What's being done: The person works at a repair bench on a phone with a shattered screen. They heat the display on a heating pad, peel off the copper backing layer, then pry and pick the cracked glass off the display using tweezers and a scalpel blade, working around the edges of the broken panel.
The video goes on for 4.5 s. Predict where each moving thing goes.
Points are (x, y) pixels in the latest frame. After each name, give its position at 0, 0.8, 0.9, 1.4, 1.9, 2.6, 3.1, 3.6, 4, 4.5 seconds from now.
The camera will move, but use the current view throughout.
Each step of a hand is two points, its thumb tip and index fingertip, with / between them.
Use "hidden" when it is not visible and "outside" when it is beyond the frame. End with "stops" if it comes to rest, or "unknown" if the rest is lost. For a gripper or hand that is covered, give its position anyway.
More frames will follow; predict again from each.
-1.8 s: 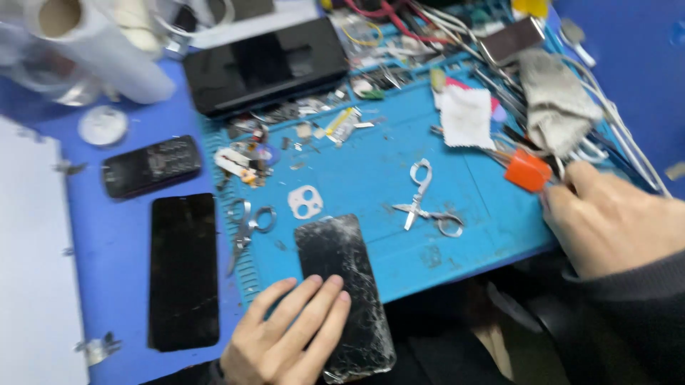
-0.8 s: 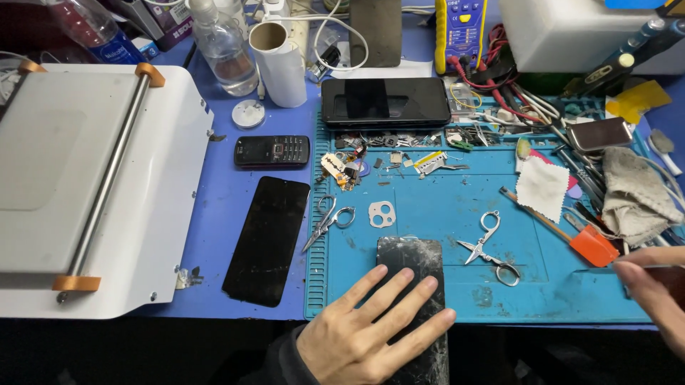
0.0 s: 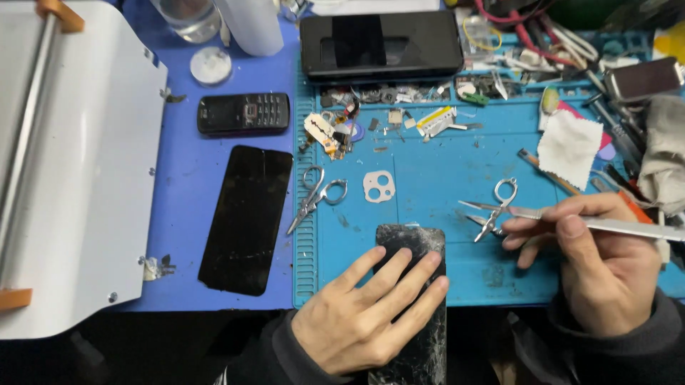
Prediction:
shattered phone screen: (410, 306) (399, 290) (399, 287) (403, 292) (401, 298) (399, 294) stops
steel scalpel: (589, 222) (572, 235) (575, 245) (542, 240) (587, 255) (531, 224) (582, 309) (506, 303) (499, 301) (500, 306)
left hand: (414, 309)/(439, 277) (405, 298)/(431, 266) (405, 293)/(431, 263) (402, 305)/(434, 267) (409, 305)/(435, 267) (409, 305)/(431, 266) (409, 305)/(432, 269) (411, 306)/(431, 265) (411, 302)/(429, 265) (411, 300)/(432, 265)
right hand: (565, 217)/(555, 210) (594, 228)/(567, 237) (597, 233)/(580, 251) (580, 250)/(553, 240) (582, 258)/(569, 253) (531, 216)/(530, 214) (579, 307)/(558, 297) (517, 311)/(496, 290) (498, 302)/(493, 304) (494, 301)/(494, 308)

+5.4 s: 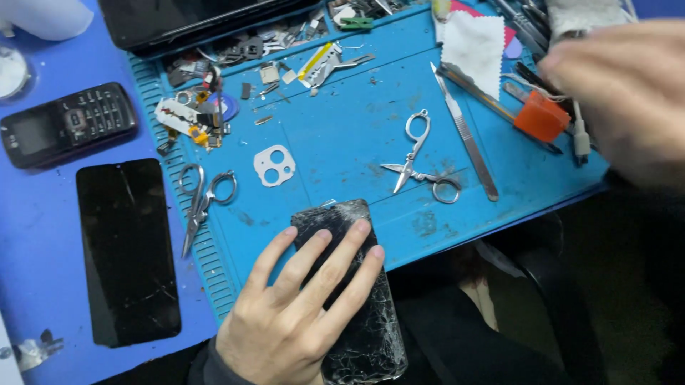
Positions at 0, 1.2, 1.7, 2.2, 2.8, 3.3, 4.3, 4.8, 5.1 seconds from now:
shattered phone screen: (349, 292) (359, 303) (343, 295) (346, 290) (329, 280) (330, 272) stops
steel scalpel: hidden hidden hidden (530, 132) (467, 227) (420, 239) (421, 237) (420, 235) (425, 238)
left hand: (370, 330)/(377, 253) (368, 303)/(386, 270) (339, 326)/(371, 252) (351, 310)/(369, 248) (339, 292)/(350, 243) (347, 281)/(354, 238) (345, 268)/(350, 230) (348, 270)/(351, 229) (348, 278)/(351, 231)
right hand: (576, 92)/(558, 62) (536, 58)/(552, 47) unknown

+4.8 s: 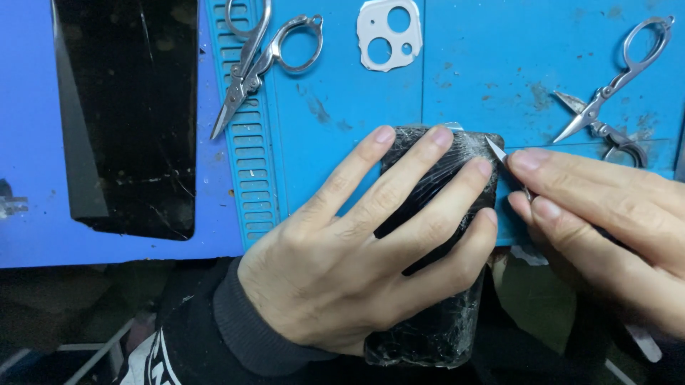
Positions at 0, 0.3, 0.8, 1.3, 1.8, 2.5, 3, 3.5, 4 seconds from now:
shattered phone screen: (432, 247) (435, 253) (433, 258) (428, 257) (428, 254) (432, 257) (431, 259) stops
steel scalpel: (570, 244) (572, 249) (577, 253) (635, 163) (570, 253) (565, 262) (556, 264) (558, 262) (550, 263)
left hand: (457, 263)/(492, 208) (454, 275)/(494, 212) (450, 283)/(488, 219) (452, 245)/(485, 210) (446, 231)/(486, 209) (448, 236)/(482, 210) (447, 240)/(481, 211) (450, 237)/(481, 211) (444, 236)/(476, 210)
right hand: (530, 234)/(525, 197) (539, 250)/(525, 204) (546, 240)/(530, 205) (600, 150)/(587, 164) (555, 238)/(554, 210) (532, 256)/(520, 220) (537, 260)/(508, 218) (542, 251)/(521, 213) (543, 262)/(508, 216)

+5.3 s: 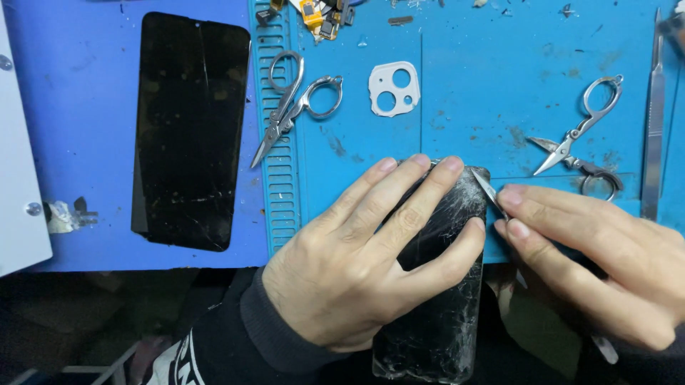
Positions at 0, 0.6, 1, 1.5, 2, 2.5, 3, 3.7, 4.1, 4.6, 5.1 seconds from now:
steel scalpel: (543, 264) (550, 266) (563, 267) (552, 267) (551, 277) (562, 284) (572, 285) (559, 286) (613, 272) (645, 135) (638, 126)
left hand: (433, 257)/(475, 222) (424, 269)/(475, 231) (425, 269)/(482, 229) (433, 255)/(476, 228) (438, 253)/(477, 226) (432, 258)/(473, 229) (432, 260)/(473, 233) (432, 261)/(475, 233) (434, 260)/(472, 234) (449, 263)/(481, 229) (461, 260)/(490, 236)
right hand: (532, 272)/(509, 215) (527, 282)/(511, 223) (534, 266)/(527, 216) (524, 279)/(517, 221) (536, 277)/(514, 231) (541, 276)/(529, 234) (533, 267)/(536, 229) (522, 272)/(521, 228) (559, 230)/(582, 229) (630, 133)/(648, 103) (595, 132)/(613, 110)

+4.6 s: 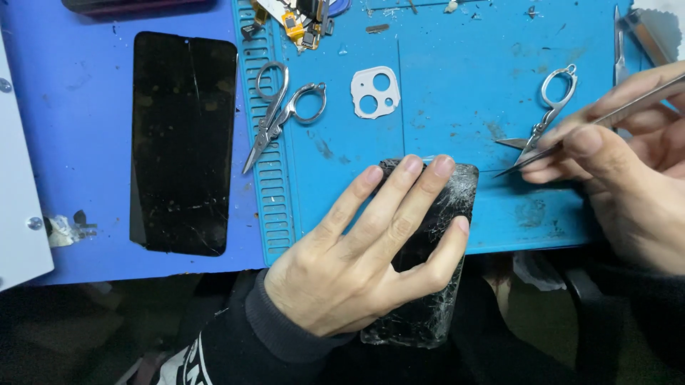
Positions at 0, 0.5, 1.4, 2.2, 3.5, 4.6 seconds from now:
shattered phone screen: (420, 253) (421, 255) (447, 210) (438, 220) (410, 235) (403, 231)
steel scalpel: (599, 123) (588, 115) (628, 53) (628, 56) (571, 93) (565, 96)
left hand: (427, 252)/(453, 218) (439, 250)/(462, 224) (458, 191)/(429, 25) (473, 137)/(441, 110) (427, 146)/(437, 127) (423, 148)/(427, 134)
right hand: (585, 123)/(599, 94) (550, 123)/(565, 102) (574, 85)/(585, 63) (581, 82)/(592, 51) (544, 94)/(563, 75) (539, 98)/(560, 76)

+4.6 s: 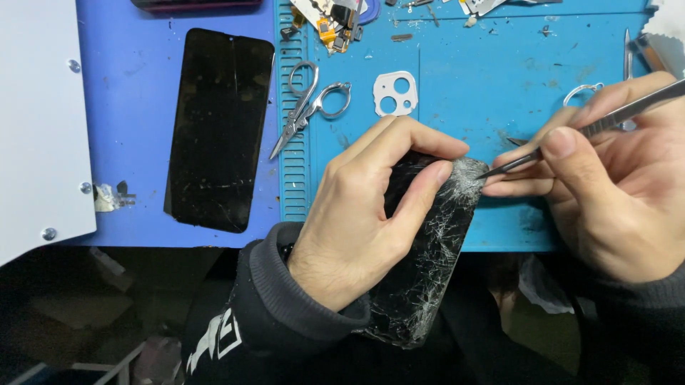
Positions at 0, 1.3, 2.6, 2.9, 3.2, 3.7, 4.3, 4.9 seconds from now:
steel scalpel: (591, 128) (597, 128) (594, 132) (602, 142) (591, 146) (577, 141) (579, 148) (582, 142)
left hand: (444, 169)/(449, 155) (448, 170)/(447, 160) (444, 174)/(447, 157) (440, 169)/(439, 152) (442, 169)/(432, 147) (447, 197)/(431, 123) (448, 188)/(434, 104) (447, 191)/(421, 100)
right hand: (564, 129)/(588, 108) (575, 127)/(589, 117) (569, 133)/(584, 119) (619, 141)/(622, 131) (583, 148)/(601, 141) (554, 147)/(579, 141) (566, 144)/(584, 122) (570, 134)/(590, 109)

